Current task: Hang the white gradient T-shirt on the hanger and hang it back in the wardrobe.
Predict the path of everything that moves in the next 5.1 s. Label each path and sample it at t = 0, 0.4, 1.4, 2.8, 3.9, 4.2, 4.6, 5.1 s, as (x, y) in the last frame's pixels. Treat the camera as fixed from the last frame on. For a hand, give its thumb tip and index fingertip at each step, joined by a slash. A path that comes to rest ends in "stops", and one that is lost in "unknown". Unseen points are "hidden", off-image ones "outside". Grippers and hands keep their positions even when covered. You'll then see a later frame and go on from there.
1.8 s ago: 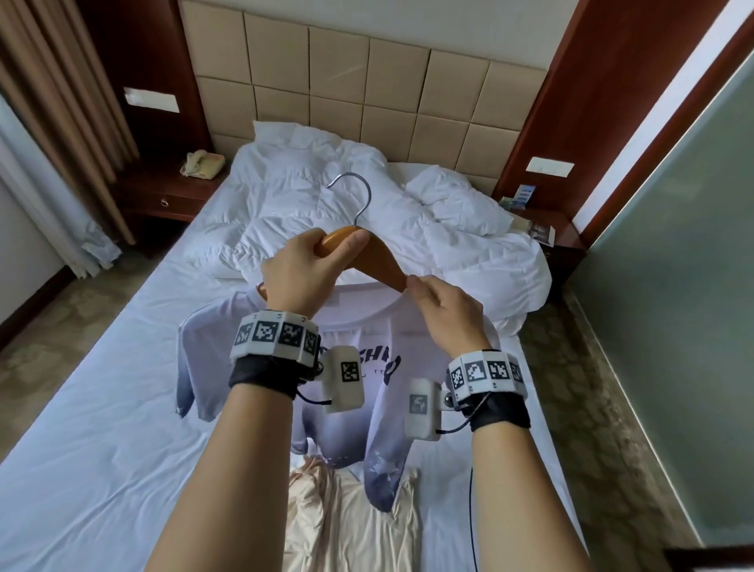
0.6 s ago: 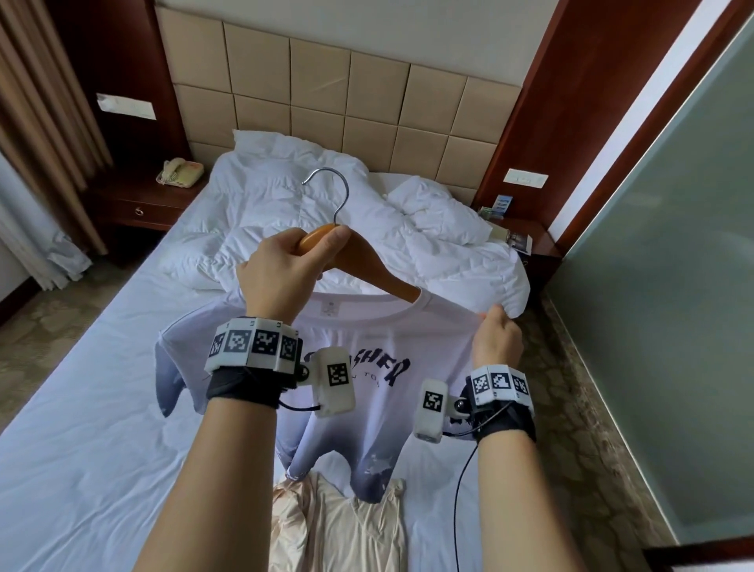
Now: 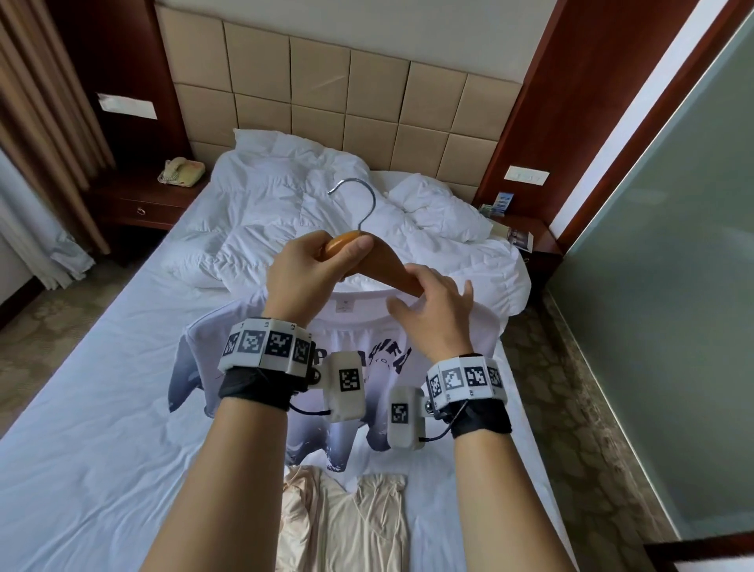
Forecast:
white gradient T-shirt: (368, 380) (364, 374) (362, 369) (352, 363) (407, 370) (457, 379) (600, 453) outside
wooden hanger: (368, 251) (407, 244) (402, 235) (383, 235) (452, 235) (514, 245) outside outside
left hand: (370, 234)/(338, 266) (321, 245)/(319, 274) (363, 249)/(343, 272) (352, 255)/(331, 266) (421, 248)/(390, 264) (485, 254)/(446, 268) (651, 306)/(604, 294) outside
right hand: (392, 294)/(400, 272) (418, 274)/(434, 282) (410, 266)/(427, 271) (430, 258)/(424, 254) (469, 280)/(484, 288) (533, 297)/(550, 310) outside outside

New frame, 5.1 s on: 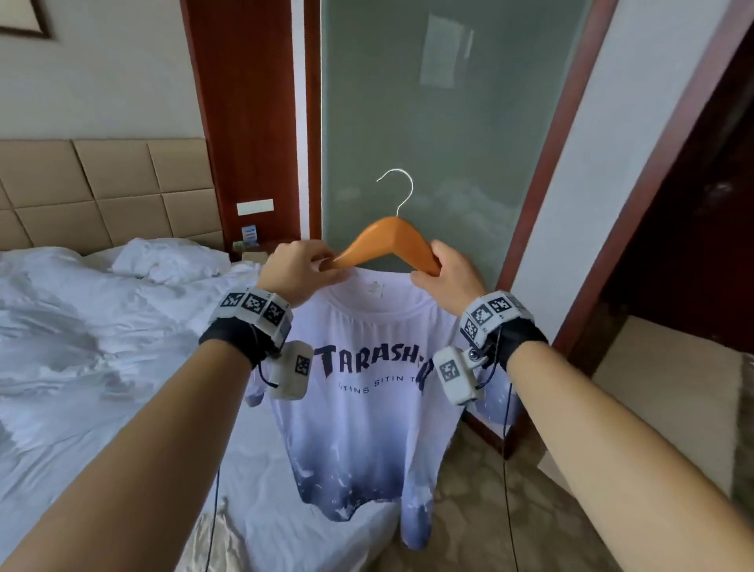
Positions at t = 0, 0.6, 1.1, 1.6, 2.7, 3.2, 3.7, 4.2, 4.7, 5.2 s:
white gradient T-shirt: (368, 395) (536, 383) (628, 329) (730, 314) outside outside outside outside outside outside
wooden hanger: (392, 236) (636, 231) (726, 209) outside outside outside outside outside outside outside
left hand: (348, 273)/(332, 270) (507, 233)/(487, 259) (656, 218)/(632, 232) outside/(740, 218) outside outside outside outside outside outside
right hand: (416, 275)/(428, 271) (655, 276)/(663, 276) (735, 248)/outside outside outside outside outside outside outside outside

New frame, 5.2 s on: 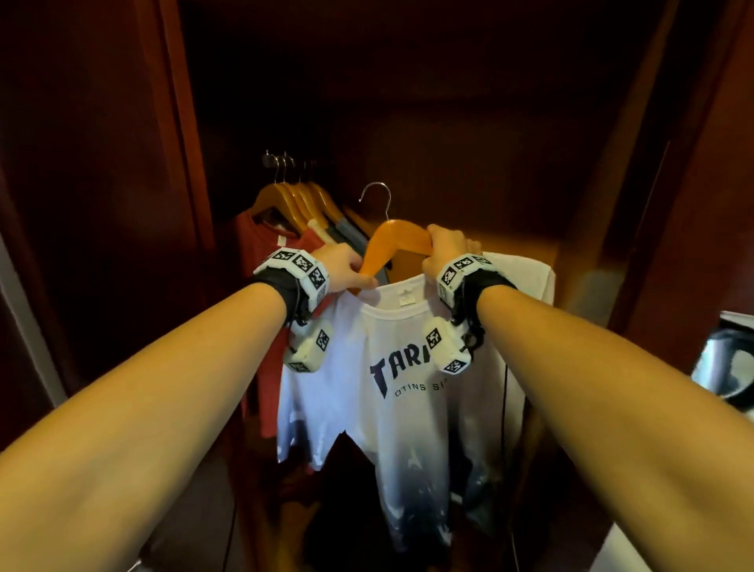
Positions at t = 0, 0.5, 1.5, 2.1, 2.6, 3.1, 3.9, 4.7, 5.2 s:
white gradient T-shirt: (412, 395) (410, 329) (437, 330) (408, 312) (392, 280) (382, 253) (388, 258) (374, 265) (374, 265)
wooden hanger: (395, 236) (418, 232) (427, 250) (386, 224) (360, 192) (337, 176) (334, 194) hidden hidden
left hand: (377, 285)/(352, 290) (386, 241)/(373, 240) (384, 255)/(362, 254) (368, 237)/(358, 239) (332, 180)/(329, 184) (319, 175)/(304, 167) (318, 187)/(304, 165) (346, 202)/(344, 185) (344, 223)/(336, 220)
right hand: (433, 257)/(427, 247) (449, 240)/(439, 237) (449, 258)/(451, 254) (403, 242)/(407, 231) (372, 209)/(382, 205) (349, 191)/(359, 185) (338, 215)/(349, 213) (365, 223)/(372, 227) (356, 225)/(374, 238)

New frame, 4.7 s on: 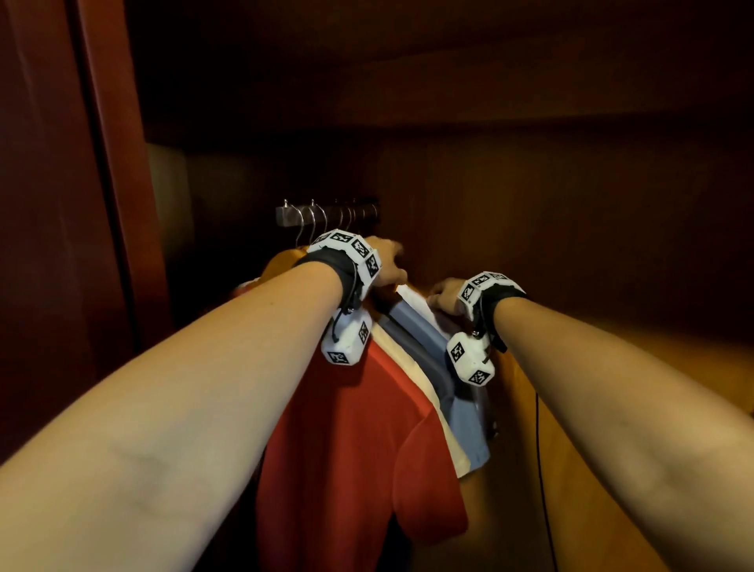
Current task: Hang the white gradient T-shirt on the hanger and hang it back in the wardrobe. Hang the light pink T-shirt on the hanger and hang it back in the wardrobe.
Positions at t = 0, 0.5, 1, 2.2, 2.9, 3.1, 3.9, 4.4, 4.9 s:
wooden hanger: hidden hidden (409, 272) (479, 204) (600, 238) (615, 276) hidden hidden hidden
left hand: (403, 277)/(397, 249) (397, 304)/(382, 298) (409, 312)/(382, 295) (476, 212)/(438, 218) (678, 224)/(570, 228) (728, 278)/(583, 260) unknown
right hand: (424, 301)/(431, 303) (412, 305)/(434, 319) (416, 287)/(434, 286) (546, 253)/(601, 247) (681, 331)/(695, 329) (636, 353)/(640, 315) unknown

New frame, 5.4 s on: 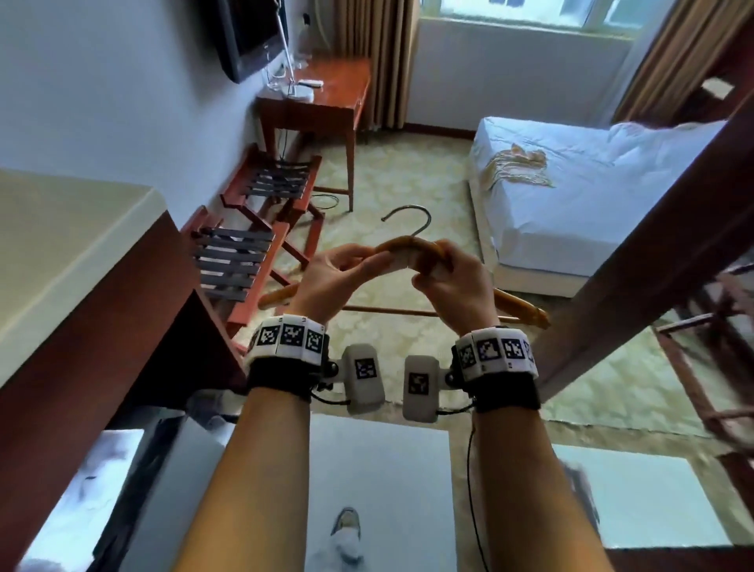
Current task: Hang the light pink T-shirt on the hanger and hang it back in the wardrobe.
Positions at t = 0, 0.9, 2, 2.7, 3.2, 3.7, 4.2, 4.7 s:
wooden hanger: (408, 252) (439, 75) (501, 46) (559, 61) (559, 117) (546, 155) (541, 158) (537, 162)
light pink T-shirt: (517, 166) (517, 166) (517, 166) (517, 166) (517, 166) (517, 166) (527, 156) (530, 148)
left hand: (384, 258)/(384, 255) (431, 68)/(429, 75) (496, 39)/(495, 47) (557, 53)/(553, 62) (536, 114)/(534, 117) (519, 167)/(514, 174) (513, 173)/(515, 170) (515, 172)/(518, 167)
right hand: (412, 277)/(418, 261) (441, 91)/(443, 82) (498, 54)/(504, 48) (553, 63)/(555, 63) (554, 116)/(558, 117) (543, 155)/(546, 155) (537, 159)/(540, 158) (532, 161)/(536, 163)

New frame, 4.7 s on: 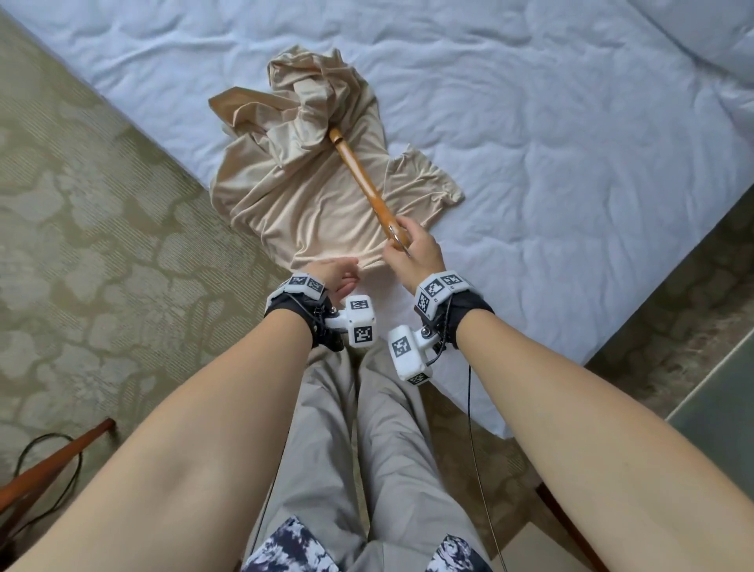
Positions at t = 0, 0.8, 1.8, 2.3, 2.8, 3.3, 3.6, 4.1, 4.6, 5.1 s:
wooden hanger: (394, 230) outside hidden hidden hidden hidden hidden hidden hidden hidden
light pink T-shirt: (320, 177) (363, 189) hidden hidden hidden hidden outside outside outside outside
left hand: (354, 279)/(352, 268) (397, 38)/(404, 32) unknown
right hand: (385, 250)/(388, 224) outside unknown

